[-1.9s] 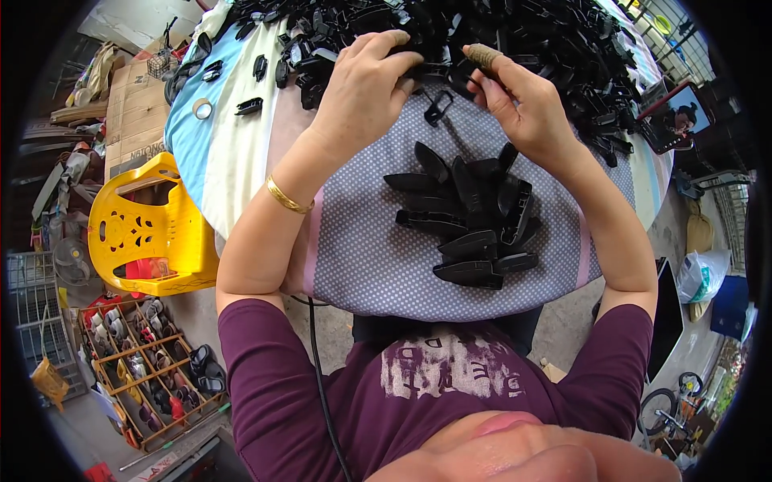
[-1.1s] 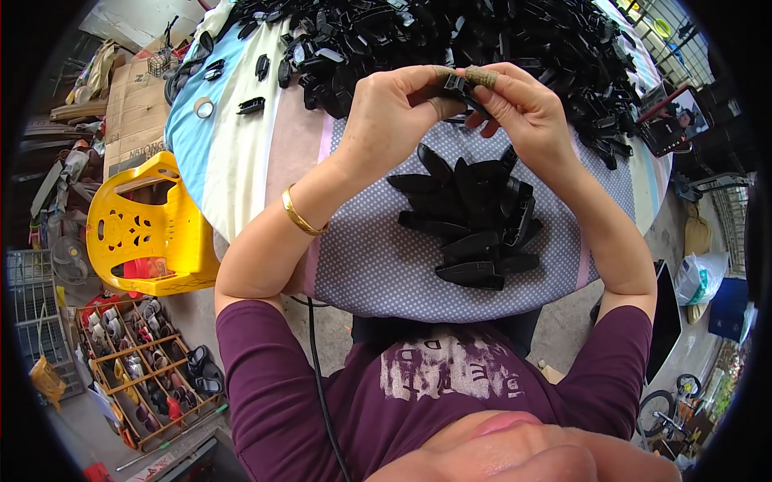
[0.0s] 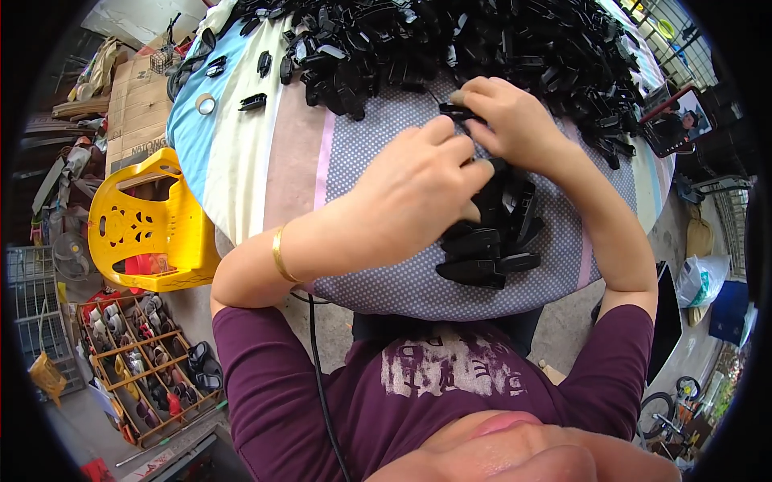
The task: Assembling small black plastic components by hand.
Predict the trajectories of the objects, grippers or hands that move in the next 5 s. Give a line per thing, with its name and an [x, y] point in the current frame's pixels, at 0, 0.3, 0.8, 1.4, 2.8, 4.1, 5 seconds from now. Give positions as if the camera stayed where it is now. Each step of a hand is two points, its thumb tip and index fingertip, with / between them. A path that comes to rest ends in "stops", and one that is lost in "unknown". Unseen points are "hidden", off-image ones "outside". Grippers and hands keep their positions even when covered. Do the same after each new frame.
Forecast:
black plastic clip shell: [457, 138] [448, 176] [448, 176] [448, 176] [448, 176] hidden hidden
black plastic clip shell: [413, 86] [413, 86] [446, 84] [472, 59] [458, 97] [460, 206] hidden
small black plastic lever: [457, 112] [474, 116] [471, 79] [503, 58] hidden hidden hidden
black plastic clip shell: hidden hidden hidden hidden hidden [413, 97] [457, 92]
left hand: [458, 207]/[484, 170] [405, 97]/[414, 79] [455, 103]/[454, 75] [445, 90]/[445, 50] [461, 105]/[474, 69] [396, 100]/[404, 78] [442, 88]/[452, 62]
right hand: [470, 131]/[456, 103] [474, 125]/[456, 92] [479, 93]/[474, 61] [498, 73]/[500, 45] [455, 128]/[455, 103] [467, 126]/[458, 111] [471, 93]/[457, 81]

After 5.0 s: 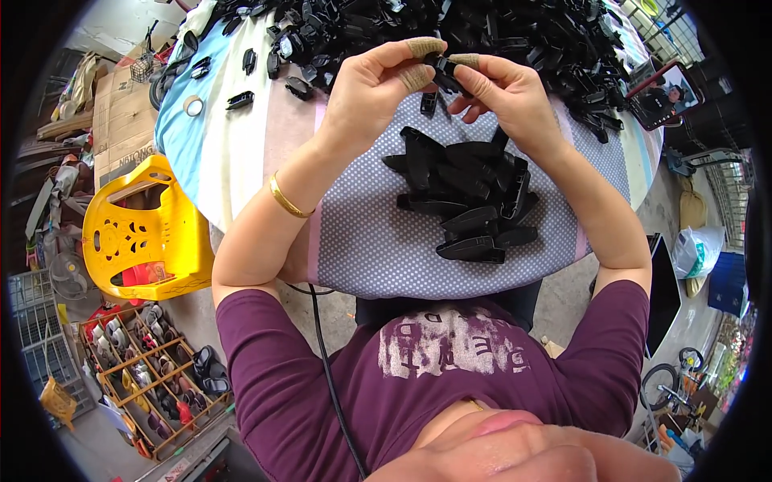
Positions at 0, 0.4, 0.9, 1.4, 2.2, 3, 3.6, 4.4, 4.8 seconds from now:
black plastic clip shell: [444, 75] [446, 75] [449, 86] [457, 173] [464, 184] hidden hidden hidden hidden
black plastic clip shell: hidden hidden hidden hidden [459, 93] [448, 66] [450, 73] [464, 191] [464, 191]
left hand: [430, 72]/[437, 45] [429, 74]/[436, 43] [434, 84]/[447, 53] [464, 187]/[500, 152] [450, 90]/[460, 74] [436, 77]/[434, 51] [434, 69]/[435, 43] [408, 128]/[433, 96] [411, 98]/[424, 79]
right hand: [458, 74]/[443, 64] [457, 73]/[441, 65] [445, 114]/[443, 88] [506, 81]/[509, 67] [464, 76]/[458, 58] [465, 82]/[468, 33] [448, 90]/[452, 52] [462, 81]/[461, 62] [482, 65]/[462, 32]

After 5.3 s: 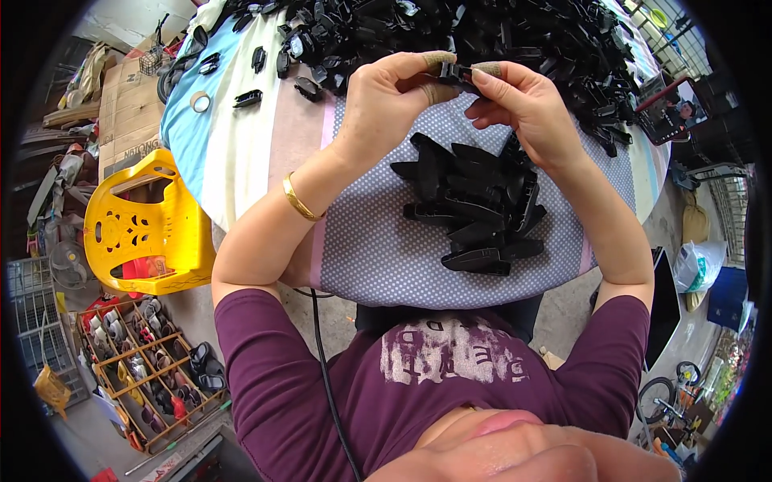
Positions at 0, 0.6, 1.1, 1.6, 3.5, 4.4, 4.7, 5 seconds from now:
black plastic clip shell: [451, 76] [466, 88] [457, 85] hidden hidden hidden hidden hidden
black plastic clip shell: hidden hidden hidden hidden [454, 71] [454, 91] hidden hidden
black plastic clip shell: hidden hidden hidden hidden hidden hidden [403, 75] [457, 93]
left hand: [447, 92]/[451, 59] [450, 87]/[461, 61] [457, 96]/[462, 65] [468, 122]/[481, 68] [448, 81]/[448, 50] [461, 108]/[450, 22] [477, 163]/[492, 94] [456, 91]/[461, 72]
right hand: [478, 78]/[464, 74] [460, 115]/[460, 100] [461, 107]/[456, 78] [504, 33]/[508, 15] [470, 69]/[464, 64] [492, 109]/[478, 74] [484, 106]/[482, 81] [467, 104]/[450, 93]

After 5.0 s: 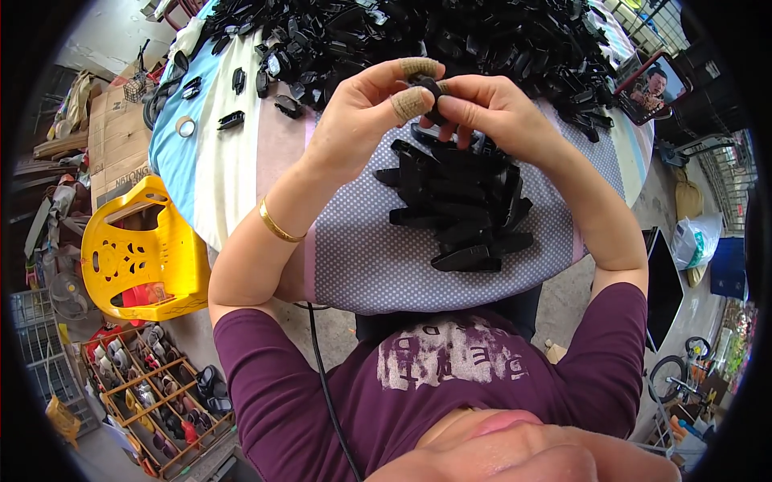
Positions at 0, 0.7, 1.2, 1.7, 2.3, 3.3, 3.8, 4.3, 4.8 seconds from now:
black plastic clip shell: [428, 96] [422, 83] [438, 94] [433, 93] [427, 90] [416, 113] [399, 77] hidden hidden
small black plastic lever: hidden hidden hidden hidden hidden hidden [450, 96] [443, 111] [455, 111]
left hand: [425, 94]/[430, 74] [408, 87]/[418, 67] [428, 103]/[430, 78] [416, 82]/[428, 64] [410, 83]/[423, 62] [433, 119]/[431, 65] [400, 90]/[391, 45] [380, 90]/[381, 76] [372, 75]/[381, 54]
right hand: [439, 106]/[423, 96] [500, 51]/[494, 37] [449, 80]/[443, 65] [441, 95]/[430, 69] [431, 120]/[432, 92] [428, 144]/[420, 108] [458, 74]/[446, 29] [450, 110]/[440, 84] [457, 113]/[444, 86]

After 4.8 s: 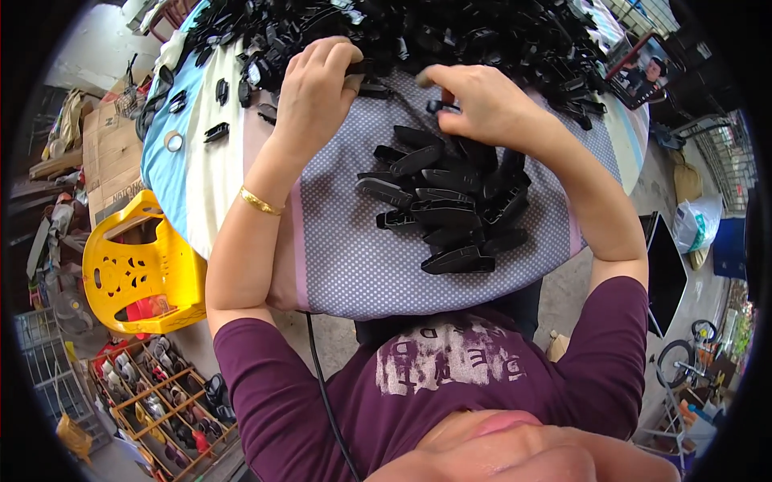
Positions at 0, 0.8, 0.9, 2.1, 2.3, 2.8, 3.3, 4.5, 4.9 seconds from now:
black plastic clip shell: [365, 67] [400, 77] [401, 77] [401, 97] [418, 148] [418, 161] stops
small black plastic lever: [442, 107] [412, 74] [412, 73] hidden hidden hidden hidden hidden hidden
small black plastic lever: hidden hidden hidden hidden hidden [418, 94] [429, 89] [429, 60] hidden
left hand: [354, 76]/[361, 54] [388, 88]/[390, 54] [389, 88]/[391, 54] [395, 97]/[405, 61] [415, 166]/[436, 108] [272, 107]/[225, 86] [373, 68]/[349, 33] [396, 80]/[400, 52] [402, 87]/[398, 58]
right hand: [444, 109]/[428, 82] [419, 80]/[414, 75] [417, 82]/[414, 76] [401, 115]/[399, 89] [364, 94]/[356, 76] [422, 99]/[424, 86] [422, 98]/[417, 79] [432, 77]/[421, 44] [428, 89]/[416, 60]

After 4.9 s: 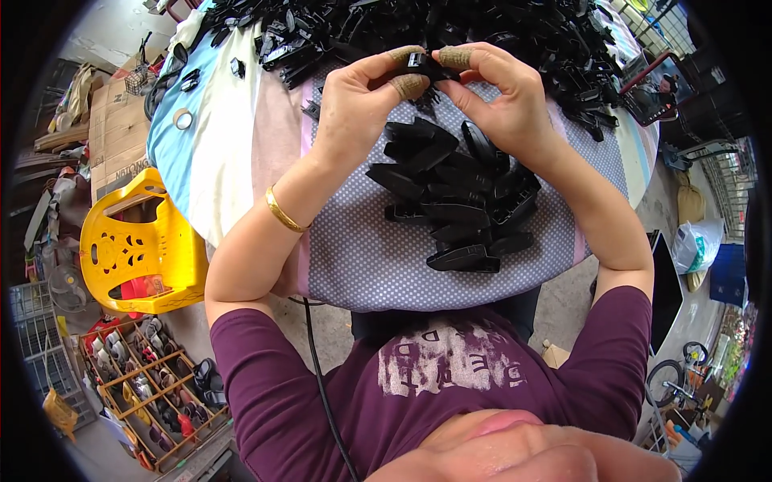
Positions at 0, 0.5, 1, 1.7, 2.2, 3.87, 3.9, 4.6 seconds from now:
black plastic clip shell: [423, 67] [437, 84] [457, 160] [464, 169] [464, 169] hidden hidden hidden
black plastic clip shell: hidden hidden hidden [438, 95] [415, 60] [434, 77] [431, 74] hidden
small black plastic lever: hidden hidden hidden [505, 26] [455, 65] hidden hidden hidden
left hand: [420, 82]/[419, 53] [424, 81]/[434, 56] [471, 187]/[486, 139] [419, 104]/[436, 80] [422, 76]/[414, 47] [420, 68]/[432, 46] [418, 67]/[428, 46] [380, 87]/[402, 69]
right hand: [446, 86]/[437, 56] [430, 111]/[431, 81] [560, 55]/[552, 39] [490, 39]/[493, 4] [449, 71]/[442, 48] [420, 113]/[424, 91] [425, 108]/[422, 82] [451, 80]/[442, 52]

